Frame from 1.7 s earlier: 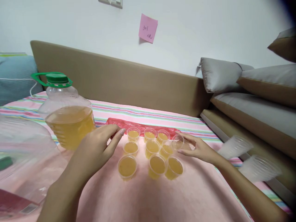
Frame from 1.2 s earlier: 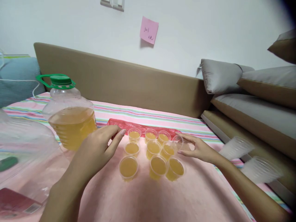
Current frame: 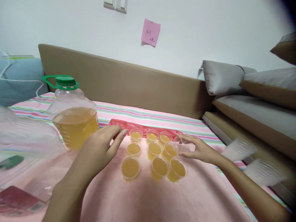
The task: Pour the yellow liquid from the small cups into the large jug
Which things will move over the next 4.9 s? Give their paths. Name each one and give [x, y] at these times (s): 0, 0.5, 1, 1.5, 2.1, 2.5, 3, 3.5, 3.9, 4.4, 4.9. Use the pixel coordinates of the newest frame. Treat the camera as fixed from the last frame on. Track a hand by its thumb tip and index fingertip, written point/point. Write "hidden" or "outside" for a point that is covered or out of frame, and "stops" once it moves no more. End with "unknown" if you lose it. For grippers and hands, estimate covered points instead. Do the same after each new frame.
small clear plastic cup: [183, 145] [182, 144] [180, 142] [185, 142] [181, 135] [182, 136] [183, 136] [184, 136] stops
left hand: [126, 131]/[117, 143] [126, 132]/[118, 144] [163, 147]/[161, 135] [180, 153]/[181, 135] [175, 146]/[172, 128] [176, 147]/[173, 129] [176, 149]/[175, 130] [177, 148]/[176, 130] stops
right hand: [180, 153]/[173, 136] [178, 152]/[172, 136] [176, 150]/[172, 136] [178, 147]/[174, 135] [189, 134]/[189, 126] [186, 137]/[192, 123] [186, 138]/[186, 127] [187, 138]/[189, 126] [188, 137]/[193, 123] [187, 138]/[188, 126] [187, 138]/[188, 126]

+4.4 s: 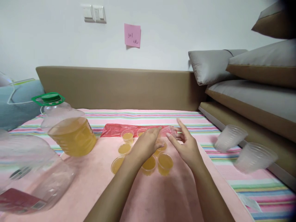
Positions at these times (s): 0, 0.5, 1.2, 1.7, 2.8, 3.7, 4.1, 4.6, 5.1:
small clear plastic cup: [168, 133] [169, 133] [169, 132] [168, 133] [170, 140] [274, 133] [259, 146] [257, 156] hidden
left hand: [162, 144]/[162, 128] [161, 144]/[163, 127] [162, 143]/[164, 127] [159, 144]/[163, 127] [154, 140]/[164, 124] [121, 153]/[111, 131] [102, 144]/[93, 131] [102, 144]/[96, 132] [96, 142]/[97, 153]
right hand: [168, 134]/[171, 122] [167, 134]/[171, 122] [168, 133]/[170, 122] [167, 134]/[169, 123] [163, 142]/[166, 131] [273, 131]/outside [261, 143]/[276, 140] [256, 152]/[268, 149] [177, 132]/[178, 126]

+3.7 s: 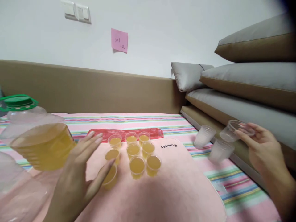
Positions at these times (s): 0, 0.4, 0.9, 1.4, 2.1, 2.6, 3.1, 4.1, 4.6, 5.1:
small clear plastic cup: [232, 131] [224, 142] [223, 150] hidden hidden hidden hidden hidden hidden hidden
small clear plastic cup: [115, 142] [115, 142] [115, 142] [115, 142] [115, 145] [111, 138] [113, 126] [132, 137] [166, 133] [156, 135]
left hand: [110, 160]/[101, 137] [89, 153]/[78, 139] [88, 152]/[80, 140] [81, 151]/[80, 164] [79, 153]/[80, 166] [78, 151]/[81, 163] [106, 154]/[95, 135] [104, 149]/[103, 136] [94, 145]/[96, 141] [93, 147]/[95, 142]
right hand: [231, 129]/[247, 126] [226, 139]/[234, 137] [223, 147]/[230, 144] [164, 134]/[165, 129] [122, 148]/[109, 142] [114, 140]/[107, 130] [110, 125]/[117, 107] [130, 136]/[135, 122] [164, 132]/[165, 122] [153, 135]/[154, 124]

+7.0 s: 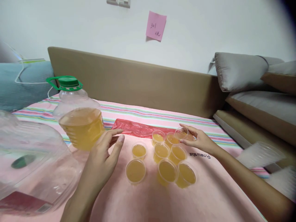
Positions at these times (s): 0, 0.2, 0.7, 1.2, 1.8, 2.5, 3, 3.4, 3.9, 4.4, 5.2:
small clear plastic cup: [184, 136] [184, 136] [185, 131] [175, 128] [173, 130] [171, 131] [170, 131] [170, 131] [170, 130] [169, 128] [149, 141]
left hand: [124, 137]/[124, 132] [124, 137]/[124, 133] [124, 136]/[124, 132] [128, 141]/[127, 137] [126, 142]/[127, 137] [125, 141]/[126, 136] [126, 142]/[127, 139] [126, 144]/[127, 140] [126, 145]/[127, 140] [123, 151]/[130, 144] [126, 151]/[132, 145]
right hand: [180, 140]/[178, 124] [180, 139]/[179, 123] [183, 134]/[181, 119] [173, 132]/[171, 116] [170, 134]/[167, 117] [168, 136]/[163, 119] [167, 137]/[162, 120] [168, 138]/[162, 121] [167, 137]/[162, 120] [167, 133]/[165, 115] [151, 150]/[139, 128]

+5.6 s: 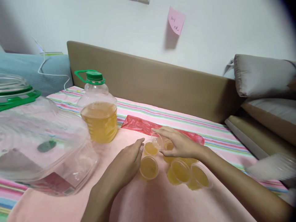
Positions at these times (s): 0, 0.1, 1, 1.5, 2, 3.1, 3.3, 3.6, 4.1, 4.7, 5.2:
small clear plastic cup: [160, 142] [160, 142] [161, 138] [193, 139] [183, 145] [186, 138] [186, 139] [185, 139] stops
left hand: [142, 147]/[146, 141] [142, 147]/[146, 141] [141, 147]/[145, 140] [143, 145]/[145, 137] [164, 149]/[165, 137] [179, 148]/[177, 131] [179, 149]/[176, 131] [179, 150]/[176, 133] [177, 150]/[177, 134] [172, 149]/[175, 132] [172, 150]/[174, 133]
right hand: [164, 150]/[151, 132] [163, 151]/[150, 132] [162, 149]/[155, 130] [189, 147]/[186, 128] [187, 153]/[174, 135] [198, 138]/[207, 113] [202, 139]/[233, 118] [200, 139]/[200, 123] [193, 142]/[196, 124] [191, 142]/[192, 125] [192, 142]/[191, 126]

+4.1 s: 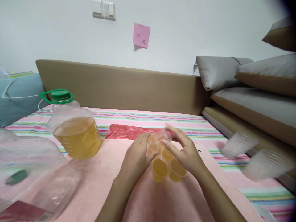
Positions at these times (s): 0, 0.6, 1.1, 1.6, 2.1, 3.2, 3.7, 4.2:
left hand: [155, 151]/[153, 136] [152, 151]/[152, 135] [152, 152]/[152, 135] [152, 150]/[154, 133] [153, 150]/[154, 130] [153, 151]/[154, 129] [151, 147]/[155, 128] [149, 148]/[156, 132]
right hand: [164, 141]/[166, 124] [163, 141]/[162, 126] [164, 141]/[162, 127] [165, 139]/[177, 115] [165, 139]/[172, 118] [165, 138]/[187, 114] [165, 139]/[166, 122] [165, 141]/[169, 120]

